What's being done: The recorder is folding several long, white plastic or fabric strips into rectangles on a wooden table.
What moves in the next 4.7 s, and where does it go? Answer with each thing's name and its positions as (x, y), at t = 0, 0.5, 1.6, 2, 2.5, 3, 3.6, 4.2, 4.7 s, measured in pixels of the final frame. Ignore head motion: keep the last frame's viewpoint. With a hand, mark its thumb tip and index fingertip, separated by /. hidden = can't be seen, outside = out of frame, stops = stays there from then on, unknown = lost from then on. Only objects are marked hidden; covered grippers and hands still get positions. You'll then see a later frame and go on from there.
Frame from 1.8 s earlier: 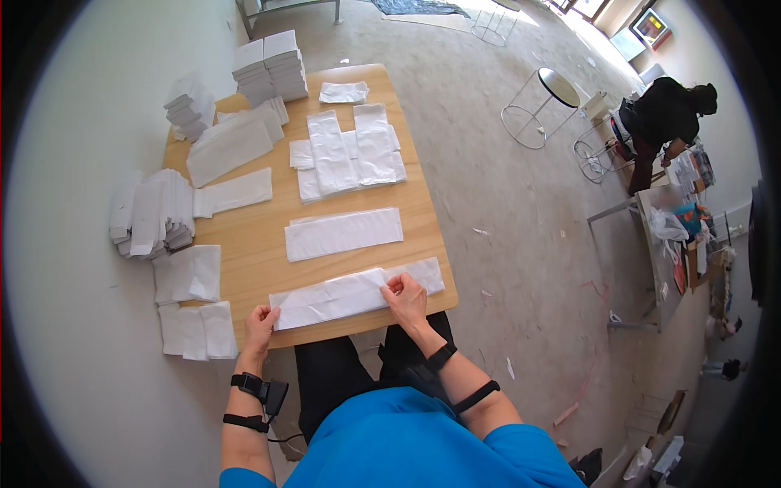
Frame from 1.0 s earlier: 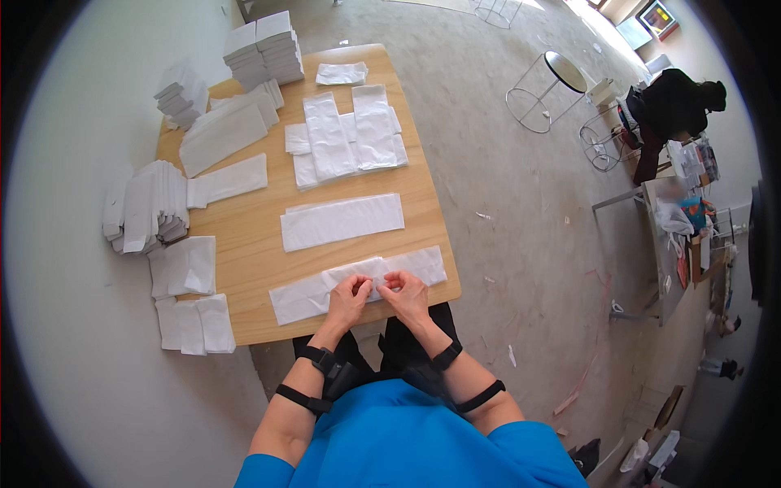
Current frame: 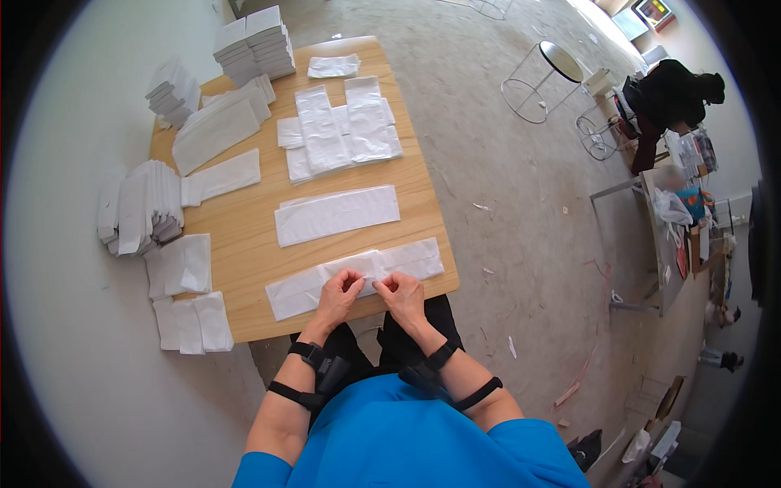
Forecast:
long white plastic strip: (321, 285) (321, 285) (337, 279) (308, 289) (311, 289) (310, 290) (292, 295) (281, 299) (310, 289)
long white plastic strip: (416, 259) (416, 259) (416, 259) (416, 259) (408, 263) (388, 268) (355, 275) stops
left hand: (362, 280)/(360, 280) (363, 283)/(358, 285) (329, 275)/(330, 274) (252, 309)/(246, 305) (375, 279)/(374, 260) (370, 277)/(357, 254) (331, 275)/(310, 264) (320, 276)/(308, 267) (253, 319)/(241, 321)
right hand: (376, 284)/(384, 287) (373, 276)/(381, 266) (385, 275)/(386, 252) (385, 274)/(387, 254) (438, 258)/(448, 256) (408, 263)/(416, 254) (388, 262)/(393, 264) (383, 262)/(390, 264) (401, 265)/(403, 267)

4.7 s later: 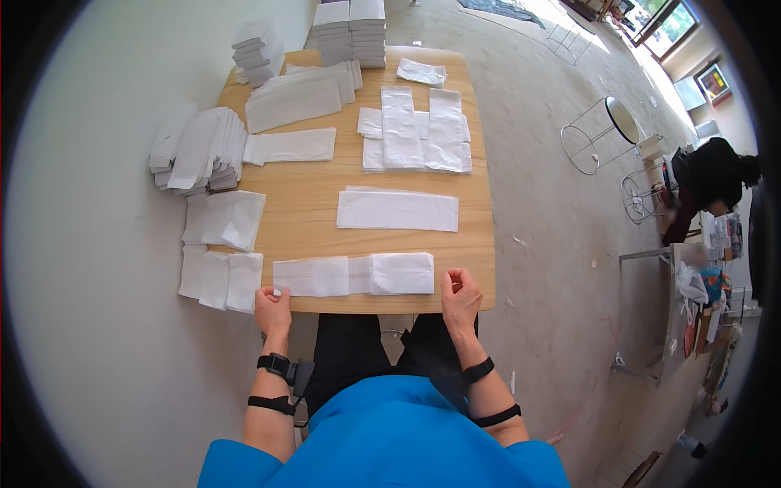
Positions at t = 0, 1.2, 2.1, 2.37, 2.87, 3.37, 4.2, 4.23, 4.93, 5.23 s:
long white plastic strip: (347, 276) (367, 276) (412, 273) (414, 273) (420, 269) (419, 270) (420, 270) (420, 270) (401, 270) (401, 270)
left hand: (282, 290)/(269, 289) (359, 298)/(352, 281) (374, 312)/(371, 275) unknown
right hand: (446, 273)/(447, 276) (381, 277)/(380, 277) (469, 267)/(471, 266) (477, 263)/(490, 257) (393, 264)/(389, 266) (392, 266)/(387, 269) (390, 266)/(385, 269) (390, 267)/(385, 269) (437, 267)/(453, 256) (453, 280)/(473, 264)

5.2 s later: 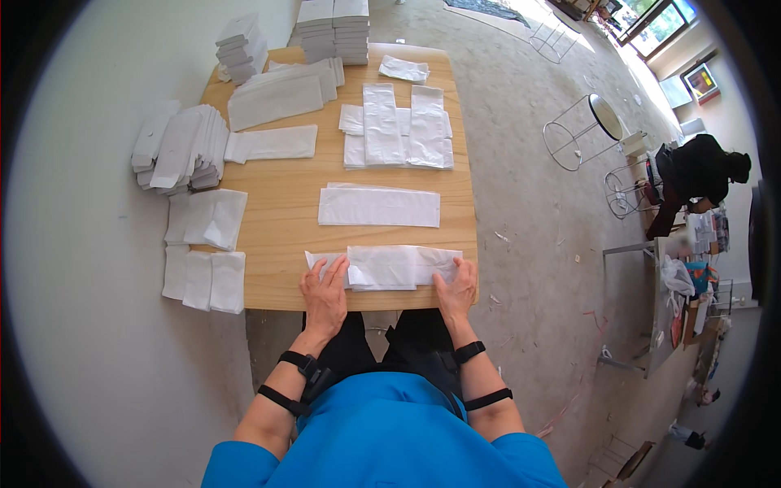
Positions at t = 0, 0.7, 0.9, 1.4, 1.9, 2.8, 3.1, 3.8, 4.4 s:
left hand: (340, 287)/(346, 264) (350, 272)/(344, 279) (351, 267)/(344, 275) (356, 273)/(351, 280) (334, 273)/(319, 266) (302, 277)/(294, 283) (304, 272)/(298, 274) (366, 287)/(367, 280) (356, 277)/(360, 271)
right hand: (438, 276)/(458, 259) (457, 265)/(463, 268) (460, 266)/(465, 266) (461, 270)/(469, 261) (463, 267)/(473, 258) (366, 276)/(365, 271) (362, 271)/(358, 267) (406, 270)/(409, 263) (412, 268)/(415, 260)

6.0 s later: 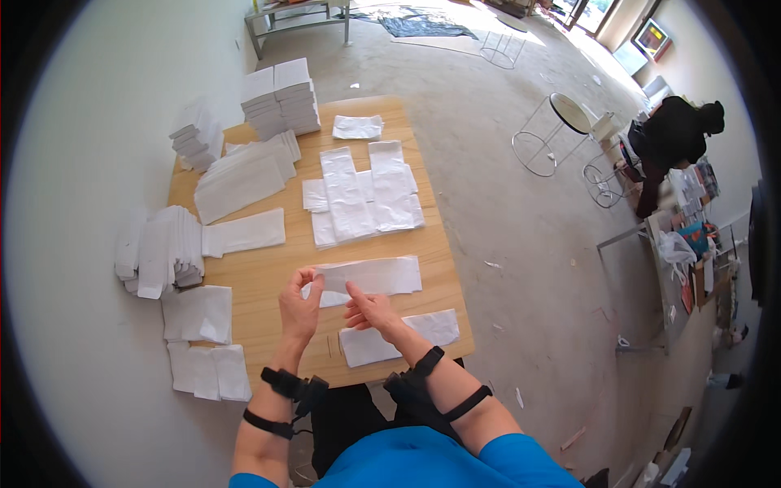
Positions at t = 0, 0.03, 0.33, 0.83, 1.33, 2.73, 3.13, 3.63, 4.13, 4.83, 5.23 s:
long white plastic strip: (364, 277) (369, 276) (334, 307) (348, 358) (349, 354) (347, 347) (350, 343) (356, 339) (343, 341) stops
left hand: (320, 275)/(316, 275) (323, 275)/(322, 276) (285, 305)/(292, 299) (285, 360)/(288, 360) (288, 357)/(289, 357) (284, 350)/(286, 351) (290, 344)/(288, 346) (321, 345)/(317, 340) (384, 333)/(387, 335) stops
right hand: (350, 286)/(354, 298) (357, 286)/(354, 302) (394, 280)/(373, 275) (410, 349)/(408, 350) (412, 345)/(411, 344) (405, 338)/(409, 337) (405, 330)/(413, 330) (405, 330)/(412, 331) (398, 337)/(408, 333) (396, 343)/(400, 341) (397, 344)/(399, 343)

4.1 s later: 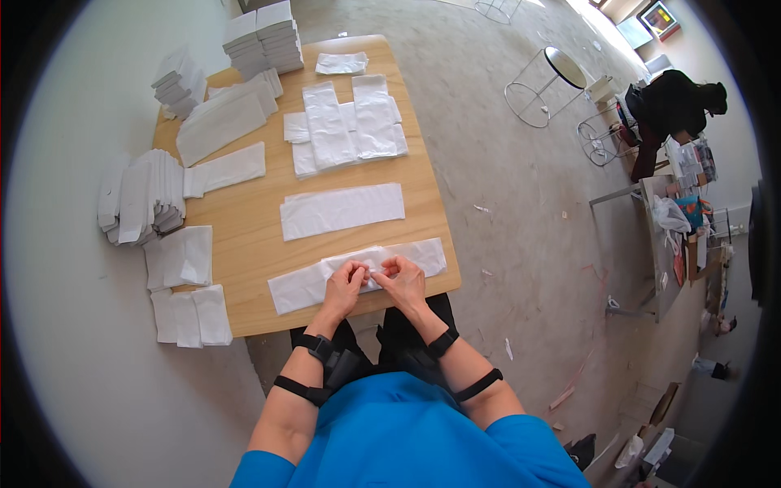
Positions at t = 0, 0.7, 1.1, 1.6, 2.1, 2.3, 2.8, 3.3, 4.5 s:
right hand: (377, 272)/(387, 268) (374, 277)/(379, 275) (375, 279)/(378, 278) (370, 278)/(378, 279) (368, 280)/(377, 281) (370, 280)/(378, 280) (374, 282)/(377, 281) (375, 273)/(379, 272) (372, 273)/(385, 259)

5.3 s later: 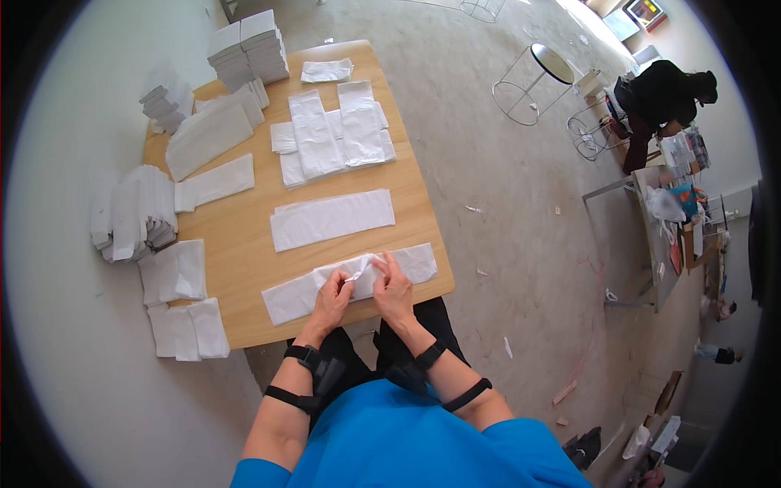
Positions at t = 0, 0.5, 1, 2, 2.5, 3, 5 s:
long white plastic strip: (416, 262) (416, 262) (416, 262) (402, 268) (403, 267) (356, 275) (347, 277)
long white plastic strip: (315, 289) (310, 291) (306, 293) (304, 293) (304, 292) (280, 297) (280, 297)
left hand: (351, 281)/(350, 285) (345, 279)/(345, 283) (230, 319)/(231, 319) (371, 287)/(368, 261) (375, 286)/(370, 256) (342, 274)/(331, 257) (329, 286)/(328, 276)
right hand: (382, 277)/(385, 252) (376, 276)/(380, 258) (374, 273)/(383, 254) (427, 263)/(437, 261) (428, 265)/(436, 264) (366, 280)/(369, 260) (375, 268)/(375, 261)

